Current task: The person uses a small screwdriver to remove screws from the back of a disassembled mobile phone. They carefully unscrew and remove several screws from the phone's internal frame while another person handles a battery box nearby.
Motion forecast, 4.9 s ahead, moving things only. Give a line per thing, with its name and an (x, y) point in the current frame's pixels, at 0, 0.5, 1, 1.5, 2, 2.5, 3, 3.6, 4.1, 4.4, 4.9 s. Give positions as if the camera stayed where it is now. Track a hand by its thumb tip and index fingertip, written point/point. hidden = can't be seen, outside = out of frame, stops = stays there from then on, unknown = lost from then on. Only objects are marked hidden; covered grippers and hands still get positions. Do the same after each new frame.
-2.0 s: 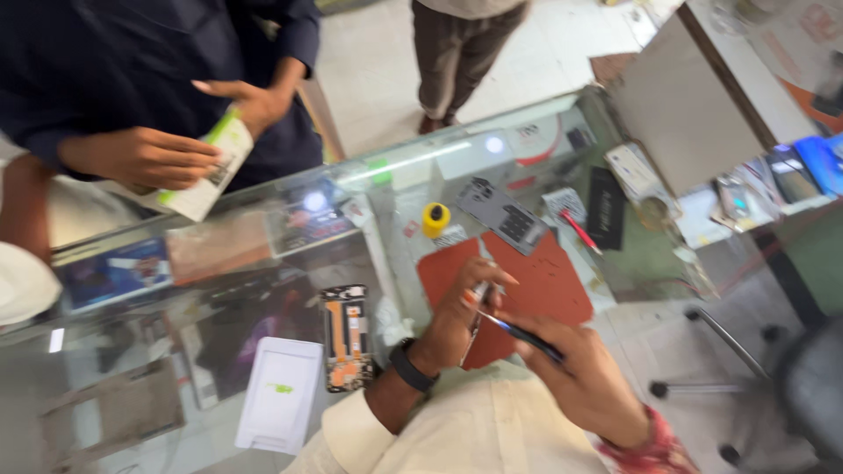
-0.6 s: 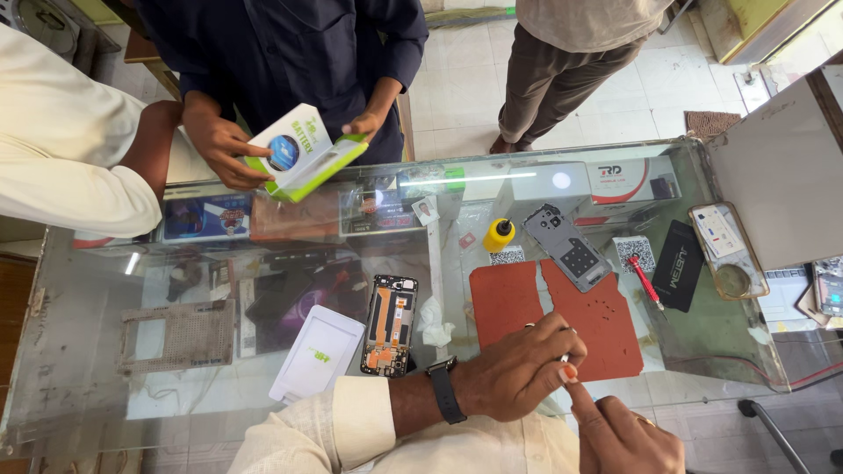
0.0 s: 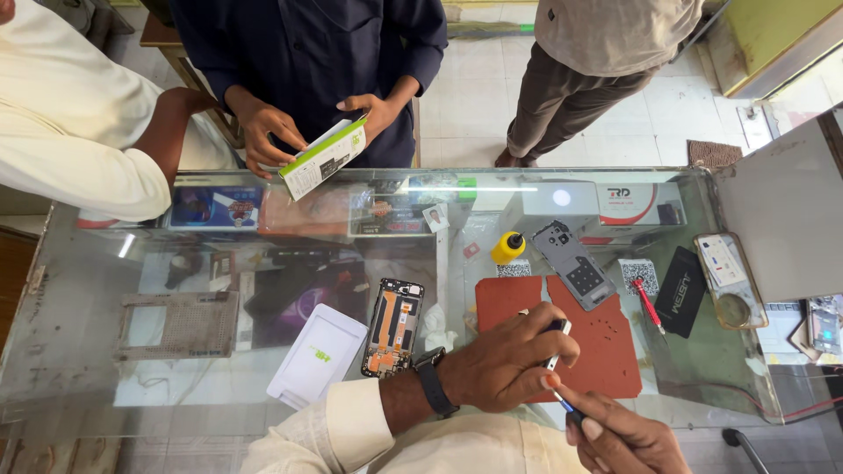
opened phone with exposed battery: (556, 348) (558, 372) (550, 377) (506, 390) (544, 361) (522, 377) (532, 392) (527, 399) stops
small black and blue screwdriver: (570, 409) (567, 442) (560, 408) (551, 364) (554, 345) (558, 326) (566, 341) (557, 343) stops
left hand: (555, 380)/(565, 359) (555, 421)/(564, 394) (553, 387)/(552, 380) (537, 327)/(551, 353) (552, 370)/(551, 366) (529, 301)/(555, 328) (527, 308)/(569, 334) (531, 319)/(559, 338) (531, 322)/(565, 345) (531, 320)/(569, 349) (532, 322)/(559, 343)
right hand: (587, 428)/(569, 391) (581, 459)/(557, 440) (579, 422)/(571, 395) (569, 393)/(556, 358) (569, 424)/(559, 387) (566, 377)/(554, 334) (550, 340)/(577, 317) (557, 344)/(563, 317) (550, 346)/(571, 331) (548, 346)/(574, 329) (560, 349)/(564, 328)

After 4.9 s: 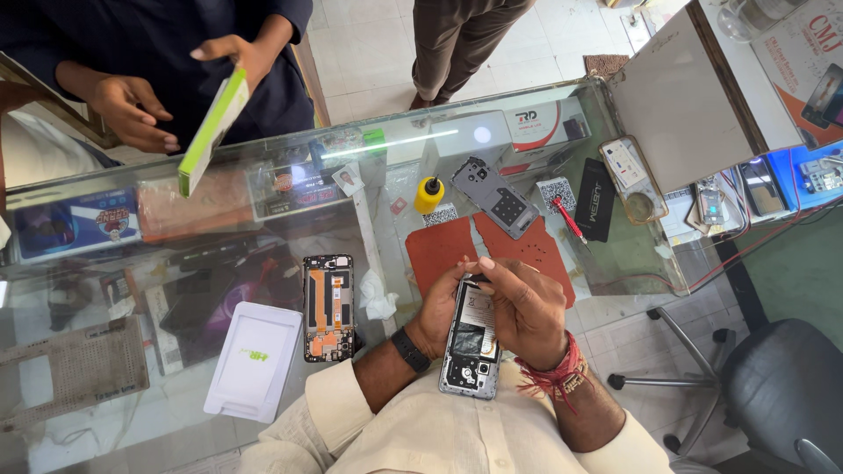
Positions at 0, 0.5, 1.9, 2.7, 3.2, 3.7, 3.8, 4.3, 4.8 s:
opened phone with exposed battery: (472, 336) (473, 329) (472, 326) (468, 322) stops
small black and blue screwdriver: (485, 278) (510, 266) (486, 268) (530, 259) (570, 267) (561, 259) (554, 260) (505, 267) (492, 264)
left hand: (463, 258)/(491, 271) (457, 251)/(498, 261) (453, 248)/(494, 263) (446, 243)/(503, 248) (438, 240)/(497, 233) (442, 244)/(502, 247) (439, 244)/(501, 247) (443, 244)/(492, 242) (442, 244)/(490, 244)
right hand: (487, 277)/(484, 255) (510, 270)/(541, 236) (474, 273)/(496, 248) (534, 259)/(568, 233) (575, 265)/(615, 242) (577, 252)/(600, 238) (569, 255)/(592, 241) (497, 273)/(521, 258) (485, 266)/(507, 254)

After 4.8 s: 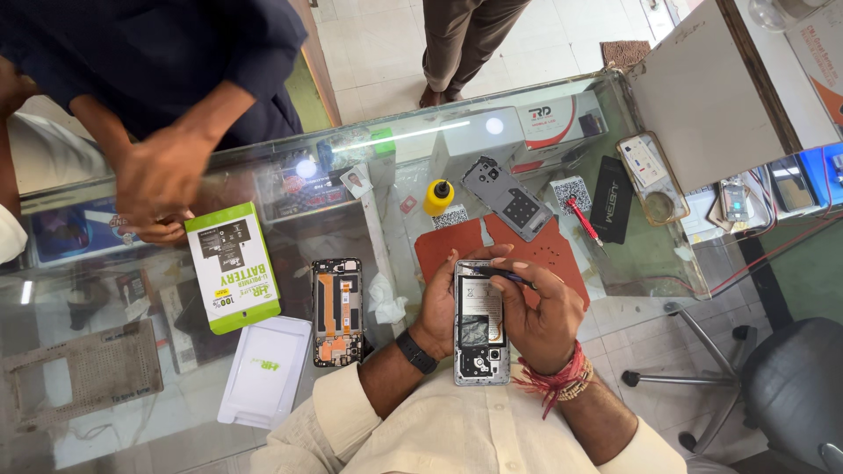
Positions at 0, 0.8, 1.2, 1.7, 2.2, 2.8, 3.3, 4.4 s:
opened phone with exposed battery: (481, 323) (500, 289) (514, 330) (530, 324) (521, 312) (495, 334) (480, 348) (496, 354)
small black and blue screwdriver: (504, 274) (536, 339) (525, 382) (553, 382) (535, 385) (512, 388) hidden (516, 290)
left hand: (453, 249)/(502, 249) (499, 311)/(518, 289) (524, 363)/(520, 339) (548, 351)/(532, 337) (541, 320)/(527, 314) (513, 390)/(503, 343) (492, 264)/(515, 284) (481, 264)/(525, 283)
right hand: (498, 276)/(520, 264) (532, 353)/(509, 333) (538, 390)/(504, 376) (549, 387)/(532, 361) (562, 357)/(542, 324) (519, 390)/(489, 394) (535, 330)/(525, 278) (512, 289)/(526, 269)

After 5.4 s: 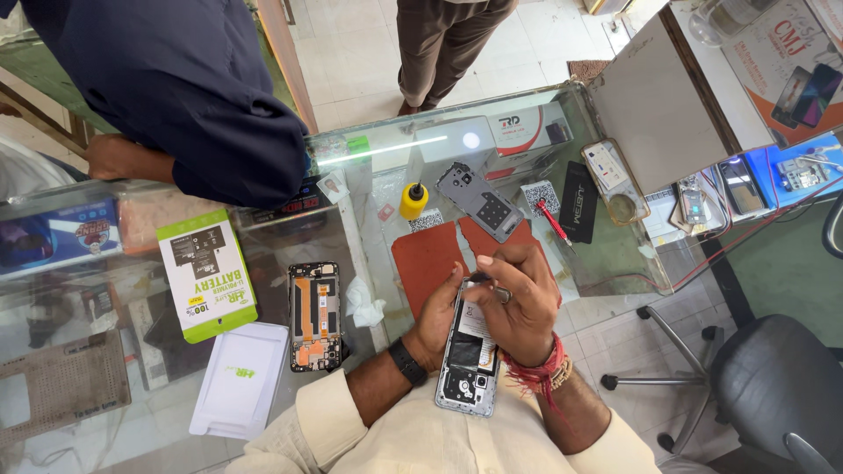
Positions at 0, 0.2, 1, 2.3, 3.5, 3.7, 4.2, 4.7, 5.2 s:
opened phone with exposed battery: (470, 349) (470, 348) (472, 345) (473, 348) (506, 328) (507, 315) (496, 295) (488, 294) (487, 301)
small black and blue screwdriver: (482, 278) (486, 268) (483, 272) (496, 268) (526, 259) (541, 246) (526, 225) (550, 217) (553, 244)
left hand: (457, 259)/(500, 274) (453, 266)/(493, 263) (457, 259)/(499, 275) (452, 263)/(502, 281) (477, 248)/(528, 261) (478, 236)/(526, 246) (470, 219)/(513, 224) (460, 223)/(503, 241) (470, 228)/(522, 247)
right hand: (478, 275)/(485, 256) (486, 271)/(488, 243) (482, 274)/(492, 249) (485, 274)/(497, 238) (520, 267)/(537, 227) (533, 254)/(549, 218) (514, 232)/(535, 194) (541, 225)/(579, 187) (546, 252)/(572, 219)

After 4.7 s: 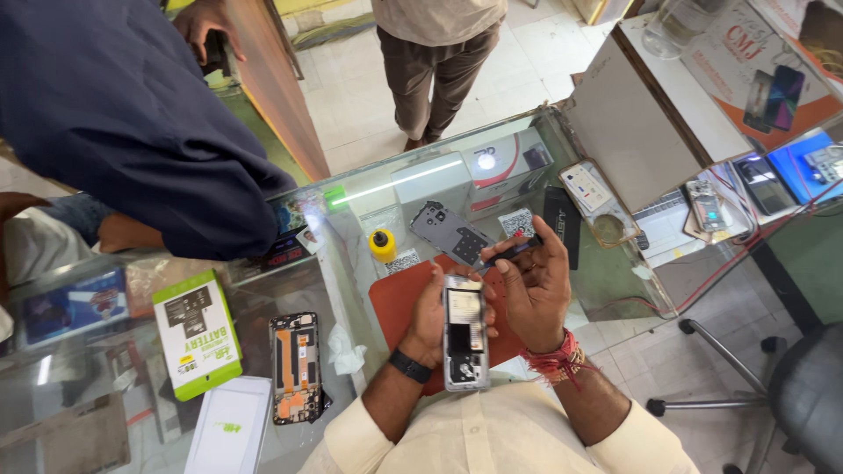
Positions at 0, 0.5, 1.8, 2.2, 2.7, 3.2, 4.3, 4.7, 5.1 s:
opened phone with exposed battery: (465, 333) (465, 340) (466, 344) (469, 347) (469, 349) (471, 352) (471, 356) (472, 356) (459, 341)
small black and blue screwdriver: (508, 253) (524, 278) (540, 283) (511, 296) (490, 302) (480, 302) (471, 300) (468, 303) (498, 309)
left hand: (432, 263)/(476, 277) (442, 266)/(498, 281) (448, 272)/(499, 282) (441, 275)/(498, 284) (444, 277)/(489, 286) (449, 278)/(484, 285) (454, 285)/(482, 294) (455, 282)/(480, 296) (462, 293)/(478, 290)
right hand: (502, 262)/(533, 221) (520, 285)/(538, 251) (530, 289)/(561, 257) (499, 303)/(532, 268) (480, 304)/(501, 277) (466, 314)/(485, 288) (465, 305)/(477, 292) (473, 300)/(478, 289) (515, 313)/(527, 305)

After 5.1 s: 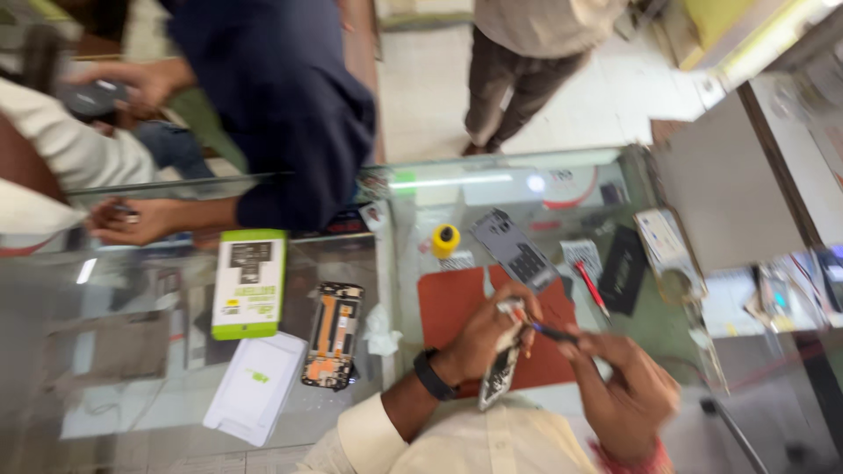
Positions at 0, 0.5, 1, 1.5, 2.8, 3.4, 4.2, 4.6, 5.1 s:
opened phone with exposed battery: (503, 355) (542, 359) (550, 362) (548, 356) (536, 376) (498, 367) (523, 349) (504, 374) (492, 367)
small black and blue screwdriver: (553, 334) (565, 390) hidden hidden (548, 391) (548, 386) (549, 378) (545, 361) (540, 333)
left hand: (519, 308)/(534, 310) (559, 405)/(552, 363) (566, 400)/(552, 374) (563, 377)/(551, 357) (549, 432)/(544, 379) (544, 345)/(526, 327) (546, 384)/(533, 347) (544, 355)/(531, 347) (509, 295)/(526, 313)
right hand: (570, 344)/(586, 339) (575, 384)/(557, 381) (560, 384)/(540, 358) (577, 374)/(566, 352) (556, 396)/(535, 387) (553, 346)/(545, 334) (560, 371)/(538, 385) (559, 368)/(550, 352) (544, 344)/(543, 316)

